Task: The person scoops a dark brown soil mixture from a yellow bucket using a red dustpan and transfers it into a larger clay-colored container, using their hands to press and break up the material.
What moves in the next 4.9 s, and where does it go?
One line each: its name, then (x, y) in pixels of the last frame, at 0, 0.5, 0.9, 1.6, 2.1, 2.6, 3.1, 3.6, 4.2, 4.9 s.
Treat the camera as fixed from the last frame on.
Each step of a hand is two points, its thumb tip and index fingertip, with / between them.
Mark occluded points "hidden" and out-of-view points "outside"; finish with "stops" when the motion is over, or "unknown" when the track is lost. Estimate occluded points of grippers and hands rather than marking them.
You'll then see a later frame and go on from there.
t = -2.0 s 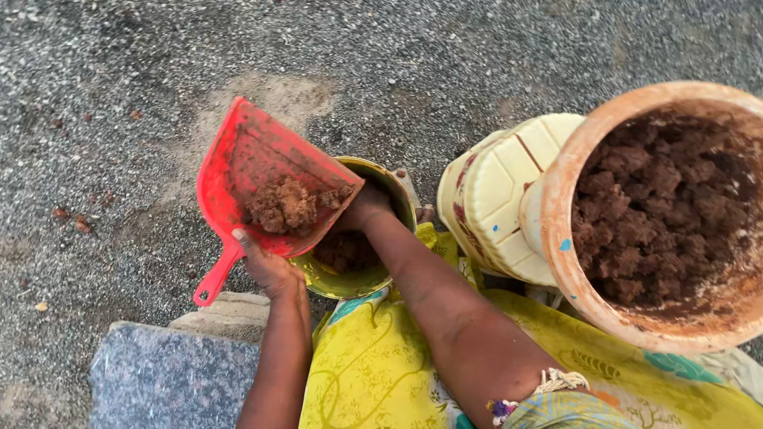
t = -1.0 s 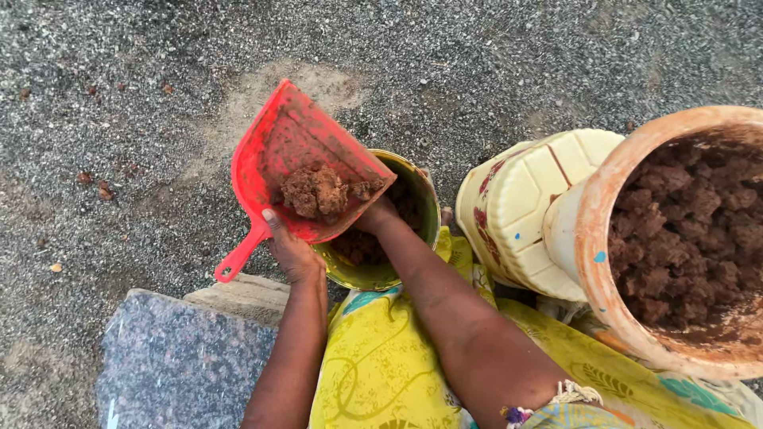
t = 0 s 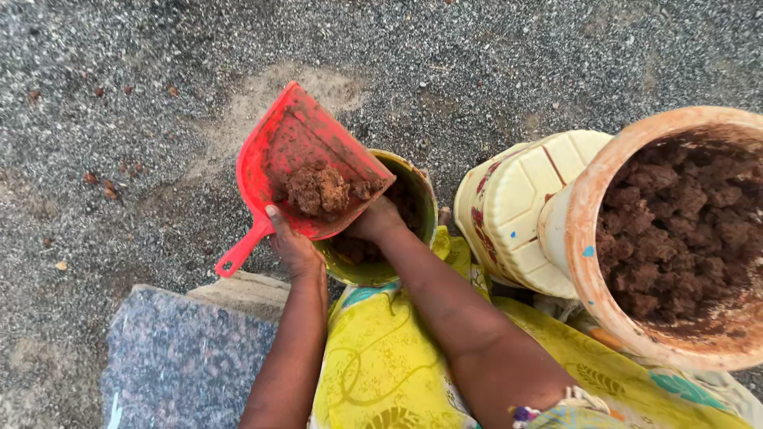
red plastic dustpan: (306, 168) (313, 164) (311, 166) (312, 167) (312, 167) (308, 167) (306, 169) (308, 169) (305, 168) (257, 159)
left hand: (269, 212)/(274, 201) (275, 206)/(282, 195) (275, 205)/(280, 190) (272, 209)/(281, 196) (270, 210)/(278, 196) (269, 211)/(277, 198) (266, 209)/(273, 195) (269, 211)/(275, 195) (263, 209)/(267, 195) (200, 213)/(214, 172)
right hand: (326, 214)/(330, 185) (377, 240)/(390, 226) (309, 180)/(290, 146) (337, 229)/(330, 190) (333, 235)/(345, 179) (341, 254)/(346, 190) (363, 266)/(361, 244) (364, 268)/(357, 254) (352, 246)/(345, 229) (427, 252)/(416, 233)

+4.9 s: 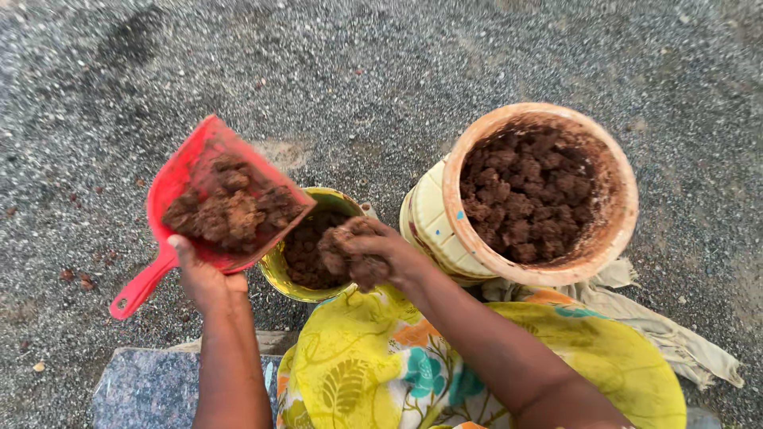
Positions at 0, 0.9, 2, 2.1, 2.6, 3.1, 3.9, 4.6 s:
red plastic dustpan: (221, 200) (422, 183) (420, 170) (420, 170) (417, 166) (420, 161) (391, 145) (392, 145)
left hand: (173, 240)/(187, 215) (375, 162)/(394, 159) (388, 130)/(388, 129) (388, 130)/(390, 130) (381, 131)/(377, 122) (373, 126)/(368, 119) (344, 127)/(339, 117) (345, 124)/(343, 116)
right hand: (348, 241)/(341, 231) (432, 180)/(438, 139) (450, 153)/(458, 115) (450, 149)/(457, 117) (474, 120)/(480, 86) (538, 121)/(539, 104) (524, 126)/(529, 108) (506, 124)/(505, 120)

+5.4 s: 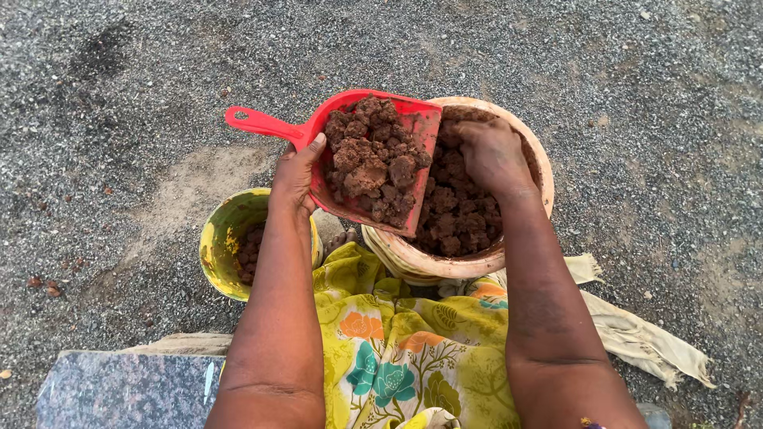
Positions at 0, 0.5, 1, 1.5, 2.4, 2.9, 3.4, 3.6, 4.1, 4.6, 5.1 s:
red plastic dustpan: (372, 156) (372, 156) (376, 155) (368, 151) (361, 141) (364, 139) (372, 141) (371, 142) (357, 132) (325, 108) (330, 110)
left hand: (319, 135)/(318, 126) (321, 134)/(320, 128) (324, 132)/(323, 127) (320, 129)/(321, 121) (309, 128)/(312, 124) (312, 128)/(312, 123) (320, 129)/(317, 121) (319, 131)/(316, 120) (306, 125)/(305, 115) (270, 125)/(280, 114) (275, 126)/(279, 115)
right hand: (473, 150)/(452, 125) (419, 177)/(408, 141) (471, 117)/(469, 97) (500, 125)/(514, 95) (464, 199)/(447, 162) (436, 239)/(430, 224) (409, 195)/(404, 167) (418, 196)/(404, 156) (460, 155)/(467, 121) (446, 153)/(447, 131) (423, 160)/(438, 130)

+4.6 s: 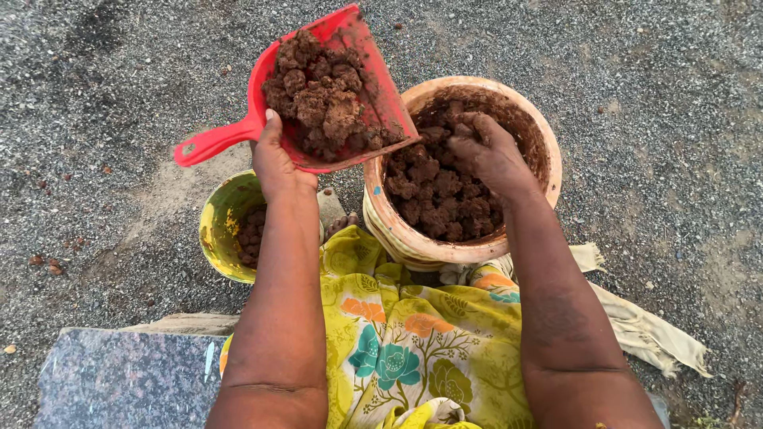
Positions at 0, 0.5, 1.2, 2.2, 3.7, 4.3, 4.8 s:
red plastic dustpan: (327, 93) (333, 95) (372, 122) (373, 123) (392, 147) (384, 138) (347, 118)
left hand: (271, 111)/(281, 99) (276, 111)/(280, 100) (317, 115)/(318, 104) (323, 119)/(320, 107) (344, 125)/(346, 118) (332, 121)/(335, 110) (294, 113)/(303, 101)
right hand: (451, 140)/(453, 117) (427, 147)/(443, 116) (458, 114)/(455, 101) (406, 182)/(415, 153) (434, 169)/(439, 126) (479, 166)/(472, 153) (456, 176)/(435, 161)

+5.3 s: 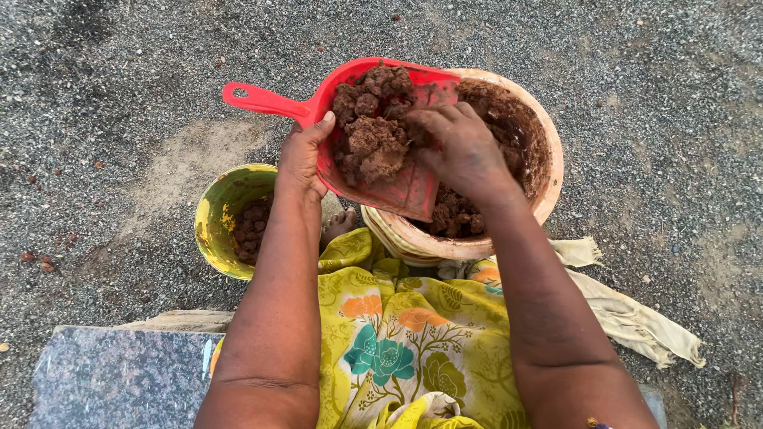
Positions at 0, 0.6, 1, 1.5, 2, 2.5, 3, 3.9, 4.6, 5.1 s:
red plastic dustpan: (384, 131) (361, 120) (330, 102) (363, 119) (401, 141) (388, 139) (390, 140) (394, 143) (395, 145) (401, 149)
left hand: (329, 115)/(325, 103) (310, 109)/(320, 98) (274, 108)/(283, 97) (307, 111)/(311, 96) (347, 116)/(343, 103) (338, 116)/(338, 104) (339, 118)/(335, 103) (344, 124)/(337, 108) (344, 124)/(338, 108) (352, 123)/(347, 106)
right hand: (421, 153)/(412, 117) (478, 116)/(487, 97) (443, 137)/(438, 116) (453, 137)/(451, 121) (434, 141)/(410, 120) (517, 119)/(517, 105) (528, 141)/(506, 118) (428, 165)/(419, 133) (508, 126)/(495, 98) (446, 121)/(420, 64)

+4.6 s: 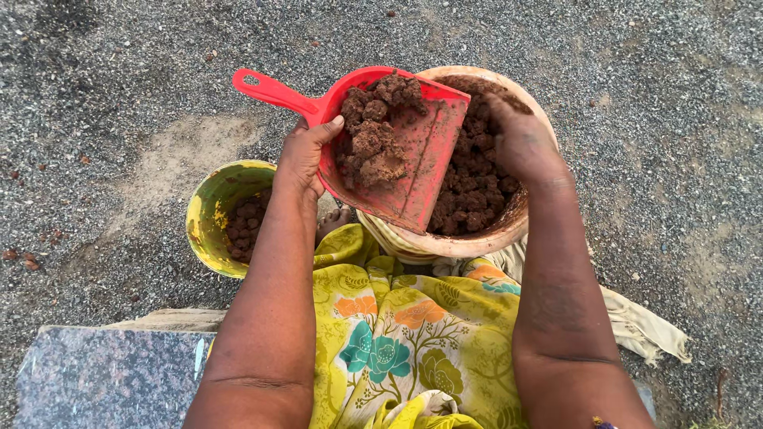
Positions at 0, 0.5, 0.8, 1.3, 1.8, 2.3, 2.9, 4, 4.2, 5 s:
left hand: (339, 120)/(332, 104) (346, 119)/(341, 102) (350, 123)/(349, 107) (346, 122)/(342, 105) (344, 121)/(341, 109) (341, 121)/(337, 107) stops
right hand: (503, 123)/(490, 95) (442, 117)/(417, 59) (423, 130)/(407, 97) (463, 128)/(460, 108) (454, 150)/(464, 117) (500, 166)/(499, 142) (443, 132)/(455, 94) (454, 135)/(454, 114) (445, 130)/(459, 112) (504, 150)/(503, 137)

